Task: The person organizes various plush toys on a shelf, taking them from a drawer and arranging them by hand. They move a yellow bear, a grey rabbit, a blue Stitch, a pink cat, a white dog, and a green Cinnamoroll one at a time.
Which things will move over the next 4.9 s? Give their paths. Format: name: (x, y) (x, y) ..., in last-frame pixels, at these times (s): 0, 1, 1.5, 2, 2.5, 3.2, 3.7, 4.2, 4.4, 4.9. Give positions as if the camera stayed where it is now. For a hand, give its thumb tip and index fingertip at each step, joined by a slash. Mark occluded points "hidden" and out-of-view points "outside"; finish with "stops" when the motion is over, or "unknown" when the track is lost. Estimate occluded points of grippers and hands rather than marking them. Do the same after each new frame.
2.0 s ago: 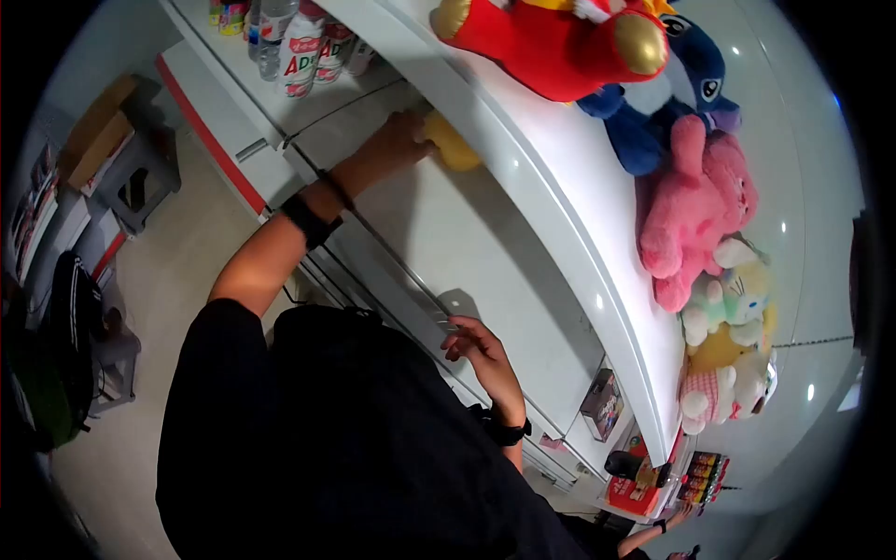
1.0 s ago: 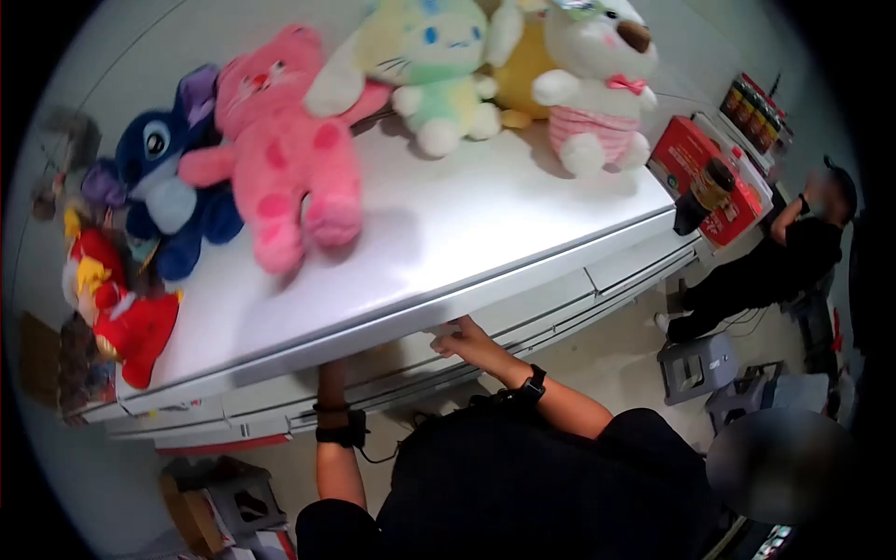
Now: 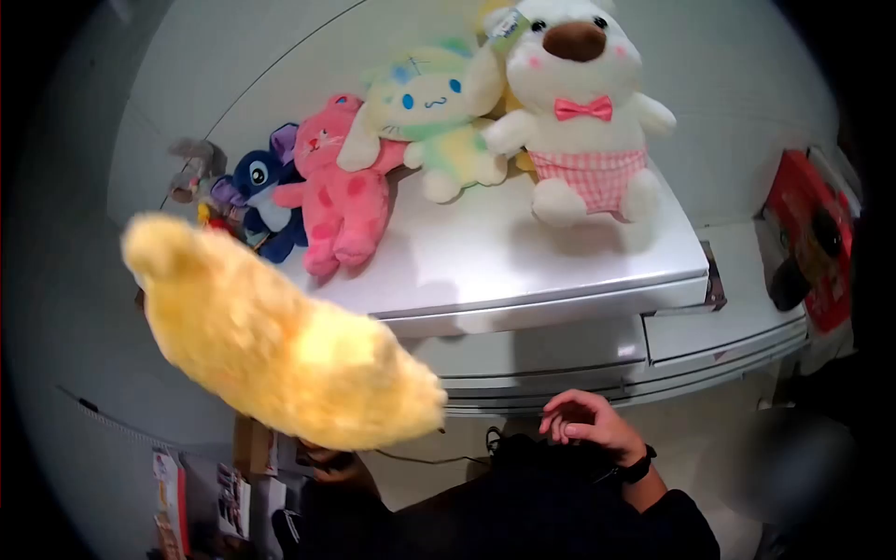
fluffy yellow bear plush: (280, 343) (376, 201) stops
red and gold dragon plush: (214, 220) (214, 220) (214, 220) (214, 220) (214, 220) (214, 220) (214, 220) (225, 325) (365, 445) (634, 407)
left hand: (329, 370)/(322, 312) (404, 361)/(370, 343) (409, 355)/(369, 320) (376, 346)/(368, 316) (375, 381)/(371, 342) (339, 394)/(338, 376) (212, 305)/(193, 299) (282, 321)/(267, 296) (379, 400)/(379, 376) (514, 401)/(517, 395)
right hand: (564, 431)/(546, 409) (586, 393)/(576, 382) (566, 398)/(555, 388) (508, 399)/(501, 395) (428, 377)/(427, 376) (410, 384)/(406, 358) (419, 389)/(414, 359) (435, 394)/(428, 376) (446, 397)/(439, 386) (515, 400)/(514, 387)

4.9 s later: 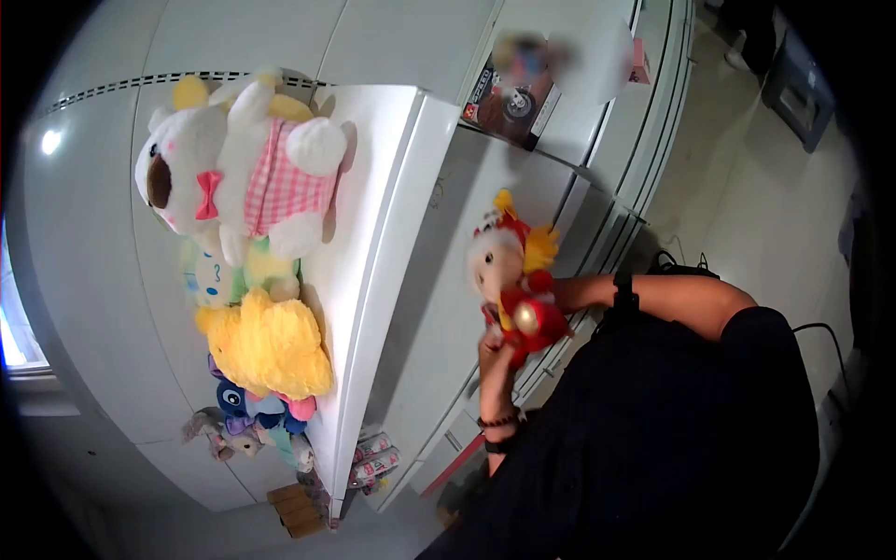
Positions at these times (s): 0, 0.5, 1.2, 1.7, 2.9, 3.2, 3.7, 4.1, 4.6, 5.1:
red and gold dragon plush: (515, 280) (450, 192) (445, 177) (457, 171) hidden hidden hidden hidden hidden hidden
grey rabbit plush in a mint dress: (263, 440) (263, 440) (263, 440) (263, 440) (263, 440) (263, 440) (263, 440) (267, 441) (267, 424) (336, 558)
left hand: (515, 336)/(516, 327) (463, 209)/(457, 218) (458, 197)/(446, 201) (462, 197)/(452, 201) (530, 378)/(529, 323) (499, 440)/(495, 404) (337, 502)/(338, 495) (286, 460)/(277, 457) (260, 436)/(263, 437) outside/(330, 555)
right hand: (538, 320)/(527, 313) (555, 291)/(564, 296) (556, 280)/(567, 285) (556, 287)/(560, 291) (396, 323)/(398, 322) (397, 313)/(398, 310) (404, 339)/(404, 333) (407, 333)/(406, 330) (401, 343)/(402, 335) (398, 350)/(400, 344)

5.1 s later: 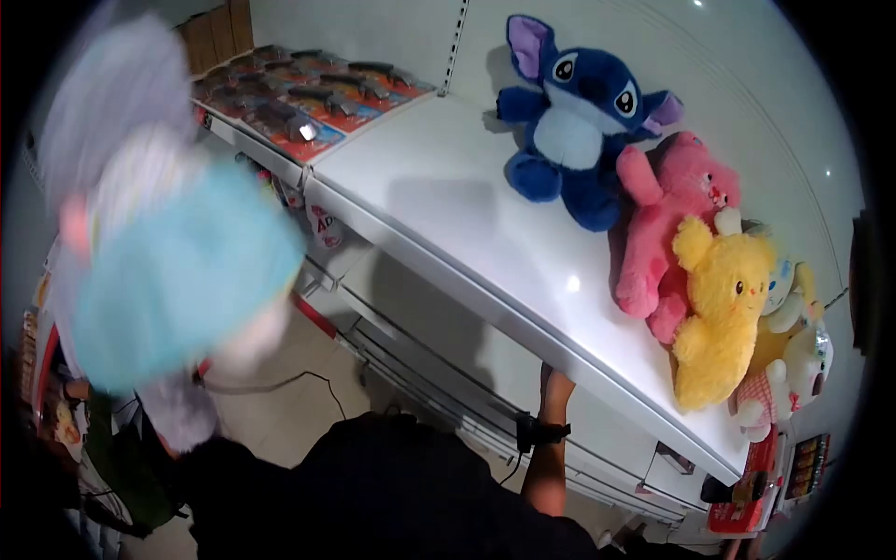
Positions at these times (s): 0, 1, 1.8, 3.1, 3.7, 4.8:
grey rabbit plush in a mint dress: (168, 252) (433, 301) (426, 264) (415, 274) stops
blue Stitch plush: (577, 133) (577, 133) (577, 133) (469, 123) (250, 385) (538, 318)
left hand: (156, 250)/(164, 217) (430, 287)/(430, 264) (446, 242)/(445, 221) (431, 161)/(434, 150) (287, 364)/(274, 367) (299, 323)/(307, 325)
right hand: (566, 346)/(561, 339) (551, 357)/(546, 354) (551, 354)/(545, 353) (555, 356)/(549, 352) (476, 362)/(456, 362) (564, 328)/(559, 322)

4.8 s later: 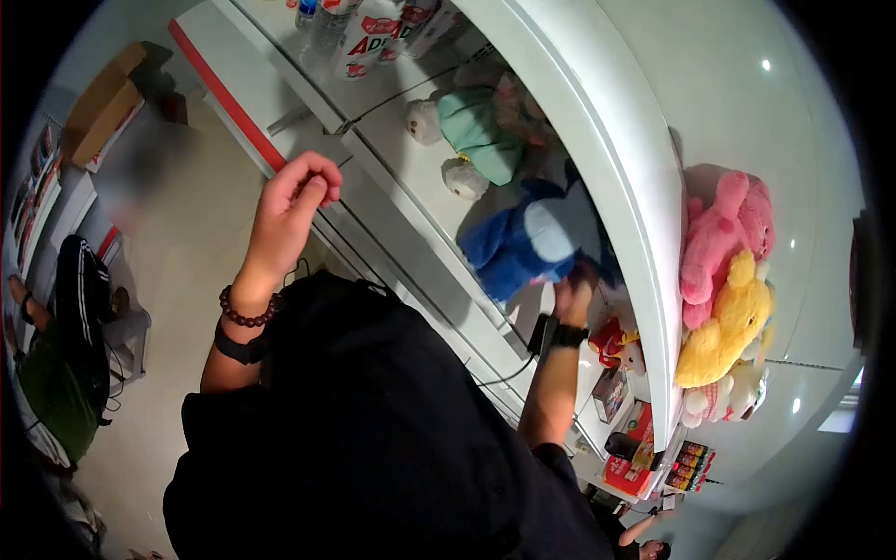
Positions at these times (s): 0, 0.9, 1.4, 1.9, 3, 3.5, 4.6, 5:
fluffy yellow bear plush: (727, 326) (727, 326) (727, 326) (727, 326) (591, 493) (592, 313) hidden hidden
blue Stitch plush: (546, 235) (527, 223) (567, 186) hidden hidden (543, 197) stops
left hand: (323, 178)/(336, 183) (367, 185)/(375, 190) (354, 202)/(364, 206) (378, 193)/(382, 203) (495, 233)/(490, 243) (530, 270)/(525, 275) (575, 376)/(569, 379) (672, 444)/(668, 439)
right hand: (577, 259)/(573, 251) (546, 204)/(565, 204) (550, 174)/(606, 199) (557, 284)/(572, 282) (593, 480)/(608, 444) (600, 337)/(610, 338) (585, 390)/(590, 383) (585, 389)/(586, 382)

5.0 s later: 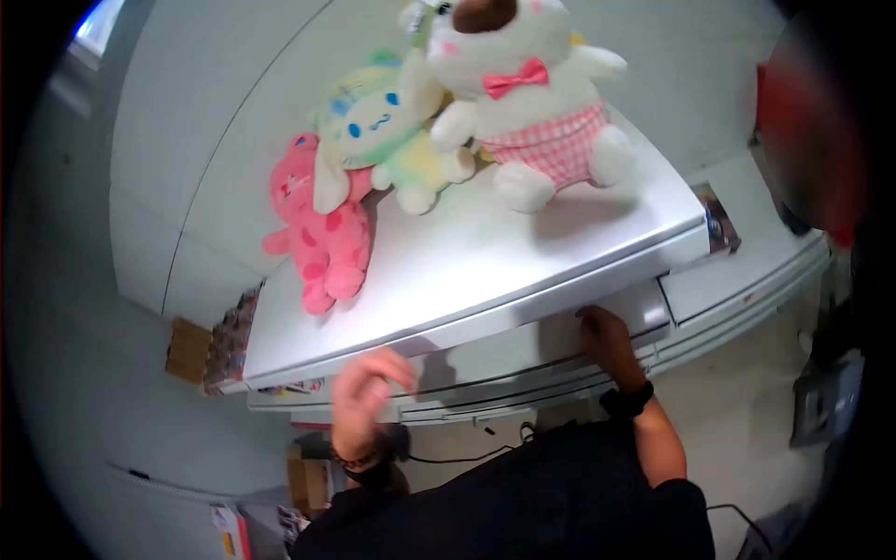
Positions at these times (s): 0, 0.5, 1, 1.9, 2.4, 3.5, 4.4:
pink cat plush: (319, 231) (318, 223) (273, 386) (435, 362) (523, 256) hidden (535, 300)
white dog plush with pink bow tie and checked shorts: (521, 98) (521, 98) (521, 98) (521, 98) (521, 98) (521, 98) (498, 207)
left hand: (389, 384)/(405, 376) (321, 284)/(293, 272) (303, 419)/(301, 405) (454, 410)/(453, 392) (432, 431)/(440, 421) (471, 399)/(486, 401) (547, 261)/(494, 213)
right hand: (587, 323)/(582, 316) (589, 337)/(581, 328) (583, 329)/(578, 326) (485, 368)/(500, 348) (527, 250)/(535, 242) (581, 348)/(582, 335) (591, 357)/(591, 348)

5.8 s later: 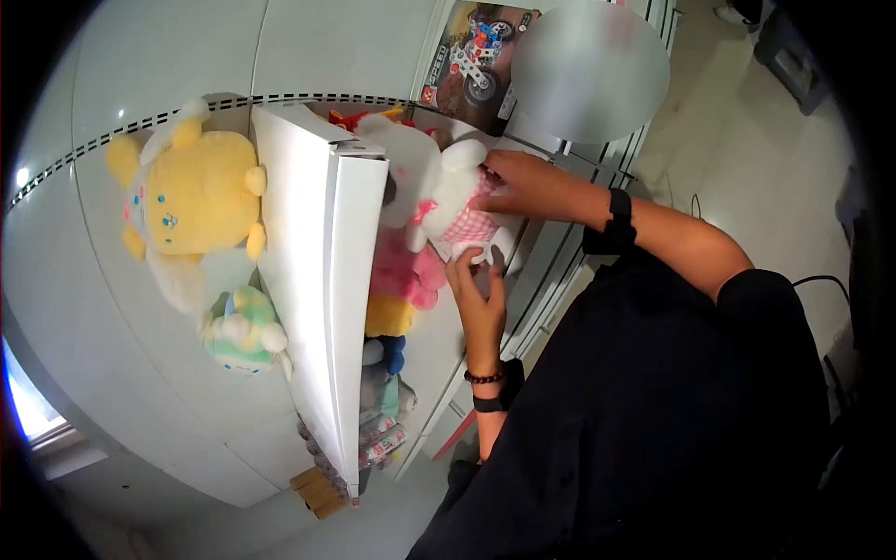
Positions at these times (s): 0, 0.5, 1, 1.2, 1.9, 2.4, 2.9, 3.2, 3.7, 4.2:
white dog plush with pink bow tie and checked shorts: (437, 193) (472, 194) (457, 199) (456, 198) (466, 209) stops
pastel green Cinnamoroll plush: (245, 330) (245, 330) (245, 330) (245, 330) (245, 330) (242, 329) (339, 477) (431, 457) (406, 310) (415, 345)
left hand: (494, 265)/(484, 252) (480, 309)/(480, 294) (485, 311)/(489, 299) (487, 312)/(492, 301) (297, 403)/(267, 378) (262, 334)/(237, 323) (376, 541)/(366, 550) (466, 501)/(458, 502) (463, 315)/(457, 307) (454, 359)/(429, 346)
right hand: (481, 205)/(479, 170) (485, 209)/(473, 156) (484, 221)/(468, 157) (485, 213)/(475, 152) (534, 173)/(529, 169) (537, 173)/(533, 169) (548, 189)/(536, 190) (487, 387)/(475, 368) (461, 326)/(438, 303) (507, 396)/(485, 383)

